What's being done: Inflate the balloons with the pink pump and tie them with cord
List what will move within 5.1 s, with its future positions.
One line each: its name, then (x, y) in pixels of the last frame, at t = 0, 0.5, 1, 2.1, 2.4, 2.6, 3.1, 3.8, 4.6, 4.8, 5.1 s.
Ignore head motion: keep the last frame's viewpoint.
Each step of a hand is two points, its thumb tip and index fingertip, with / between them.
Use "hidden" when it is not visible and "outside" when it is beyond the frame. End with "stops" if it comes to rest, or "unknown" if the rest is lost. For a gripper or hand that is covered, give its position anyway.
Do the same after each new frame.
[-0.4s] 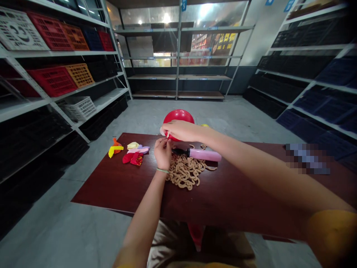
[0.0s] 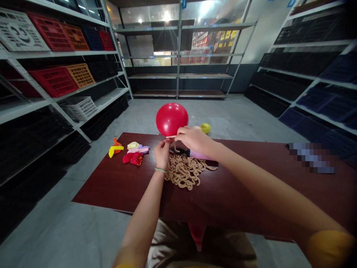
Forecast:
plain red balloon: (172, 119) (167, 120) (185, 128) (175, 133) (176, 134) (174, 133) (178, 130) (182, 132) stops
beige cord piece: (172, 138) (172, 139) (174, 142) (178, 137) (179, 138) (179, 138) (177, 141) (181, 143) (186, 151) stops
left hand: (169, 139)/(171, 140) (168, 139)/(171, 140) (168, 139)/(171, 144) (178, 143)/(179, 139) (179, 142)/(178, 142) (181, 145)/(180, 146) (179, 144)/(179, 149) (178, 140)/(179, 145) (188, 151)/(188, 149) stops
right hand: (180, 138)/(176, 142) (173, 149)/(173, 143) (182, 149)/(179, 150) (182, 135)/(178, 138) unknown

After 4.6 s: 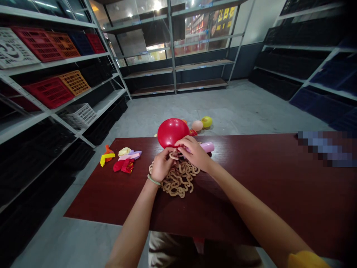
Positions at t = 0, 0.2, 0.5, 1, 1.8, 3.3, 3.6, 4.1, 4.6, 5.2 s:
plain red balloon: (173, 132) (172, 133) (172, 133) (169, 135) (168, 136) (174, 126) (182, 100) (187, 133) hidden hidden
red balloon with gold print: (127, 166) (127, 166) (127, 166) (127, 166) (127, 166) (127, 166) (127, 166) (127, 166) (129, 167) (134, 160)
pink hand pump: (205, 147) (205, 147) (205, 147) (205, 147) (205, 147) (205, 147) (211, 161) (198, 167) (158, 189) (170, 189)
beige cord piece: (174, 156) (175, 156) (175, 157) (171, 156) (173, 159) (169, 145) (191, 120) hidden hidden hidden
left hand: (177, 155)/(177, 153) (177, 155)/(177, 153) (178, 157)/(178, 154) (172, 154)/(170, 152) (173, 156)/(172, 155) (166, 145)/(165, 143) (189, 141)/(189, 129) (152, 156)/(154, 151) (127, 165)/(125, 164) (130, 161)/(132, 158)
right hand: (179, 149)/(175, 149) (181, 148)/(176, 149) (180, 149)/(178, 152) (176, 155)/(176, 156) (176, 153)/(177, 155) (200, 158)/(197, 148) (201, 159)/(197, 150) (201, 160)/(197, 150) (189, 171)/(184, 160) (189, 170)/(187, 160)

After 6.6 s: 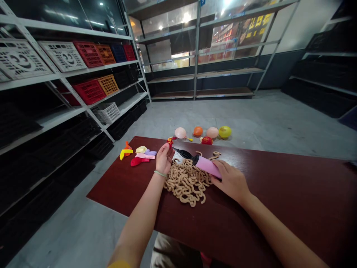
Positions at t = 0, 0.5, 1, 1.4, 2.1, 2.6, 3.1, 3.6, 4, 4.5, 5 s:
red balloon with gold print: (170, 142) (171, 142) (172, 142) (173, 143) (177, 143) (173, 146) (171, 147) (156, 118) (175, 131) (169, 112) (153, 109)
pink hand pump: (205, 164) (204, 163) (204, 164) (204, 164) (204, 162) (204, 163) (203, 164) (202, 159) (205, 159) (206, 157) (200, 159)
left hand: (169, 145)/(168, 144) (172, 145)/(170, 144) (172, 145)/(166, 141) (175, 146)/(168, 141) (181, 149)/(170, 143) (175, 145)/(182, 147) (180, 143)/(184, 147) (168, 121)/(171, 127) (190, 134)/(191, 141) (183, 118)/(184, 125) (168, 115)/(169, 121)
right hand: (214, 173)/(213, 162) (214, 173)/(213, 161) (213, 174)/(212, 162) (213, 173)/(212, 162) (213, 172)/(213, 161) (212, 173)/(212, 161) (206, 171)/(210, 160) (208, 169)/(211, 159) (211, 169)/(213, 160) (210, 167)/(213, 158) (205, 169)/(207, 158)

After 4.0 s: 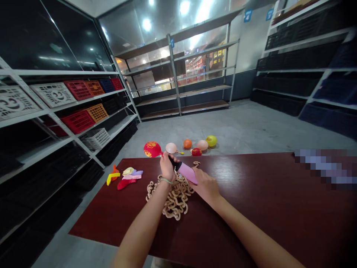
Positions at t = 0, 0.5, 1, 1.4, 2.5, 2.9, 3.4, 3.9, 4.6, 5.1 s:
red balloon with gold print: (152, 150) (145, 135) (132, 134) (163, 130) (129, 129) (163, 127) (147, 142) (121, 140) (123, 143) (148, 146)
left hand: (167, 150)/(169, 155) (159, 138)/(160, 143) (147, 136)/(148, 141) (174, 142)/(176, 148) (146, 132)/(148, 136) (172, 141)/(174, 147) (166, 142)/(168, 147) (145, 144)/(147, 147) (145, 145)/(146, 148) (165, 153)/(166, 157)

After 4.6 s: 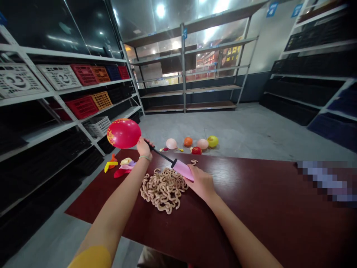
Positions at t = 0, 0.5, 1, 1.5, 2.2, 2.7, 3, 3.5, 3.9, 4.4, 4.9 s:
red balloon with gold print: (124, 133) (148, 139) (141, 141) (123, 133) (118, 131) (131, 135) (124, 145) (122, 143) (146, 161) (119, 148) (142, 138)
pink hand pump: (181, 168) (183, 168) (183, 166) (180, 166) (180, 167) (182, 166) (183, 166) (187, 165) (196, 164) (190, 164) (183, 168)
left hand: (145, 138)/(147, 140) (165, 147)/(165, 151) (163, 143)/(164, 147) (145, 135)/(146, 138) (144, 136)/(146, 139) (155, 141)/(156, 144) (151, 141)/(152, 144) (149, 145)/(151, 147) (173, 149)/(178, 153) (147, 151)/(151, 154) (156, 157)/(158, 162)
right hand: (187, 176)/(188, 166) (190, 176)/(190, 166) (189, 174)/(191, 164) (186, 174)/(188, 164) (186, 175)/(188, 164) (187, 175)/(190, 164) (188, 173)/(191, 163) (195, 170)/(194, 160) (201, 169)/(202, 160) (197, 170)/(197, 160) (191, 174)/(189, 164)

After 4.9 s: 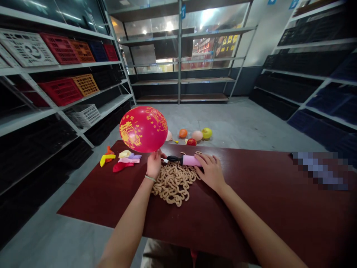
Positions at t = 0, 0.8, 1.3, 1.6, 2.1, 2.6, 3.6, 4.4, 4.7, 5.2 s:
red balloon with gold print: (143, 129) (116, 125) (145, 126) (159, 127) (178, 131) (175, 136) (189, 131) (184, 138) stops
pink hand pump: (189, 160) (186, 173) (189, 166) (190, 166) (193, 166) stops
beige cord piece: hidden hidden hidden hidden hidden hidden hidden (178, 176) (194, 176) (190, 165)
left hand: (160, 149)/(161, 155) (139, 145)/(141, 151) unknown
right hand: (197, 166)/(195, 156) (195, 176)/(189, 165) (196, 172)/(192, 160) (195, 168)/(192, 157) (169, 152)/(153, 147) (166, 150)/(160, 146) (180, 151)/(166, 149) (184, 181)/(181, 180) (200, 174)/(196, 173) (190, 156)/(189, 162)

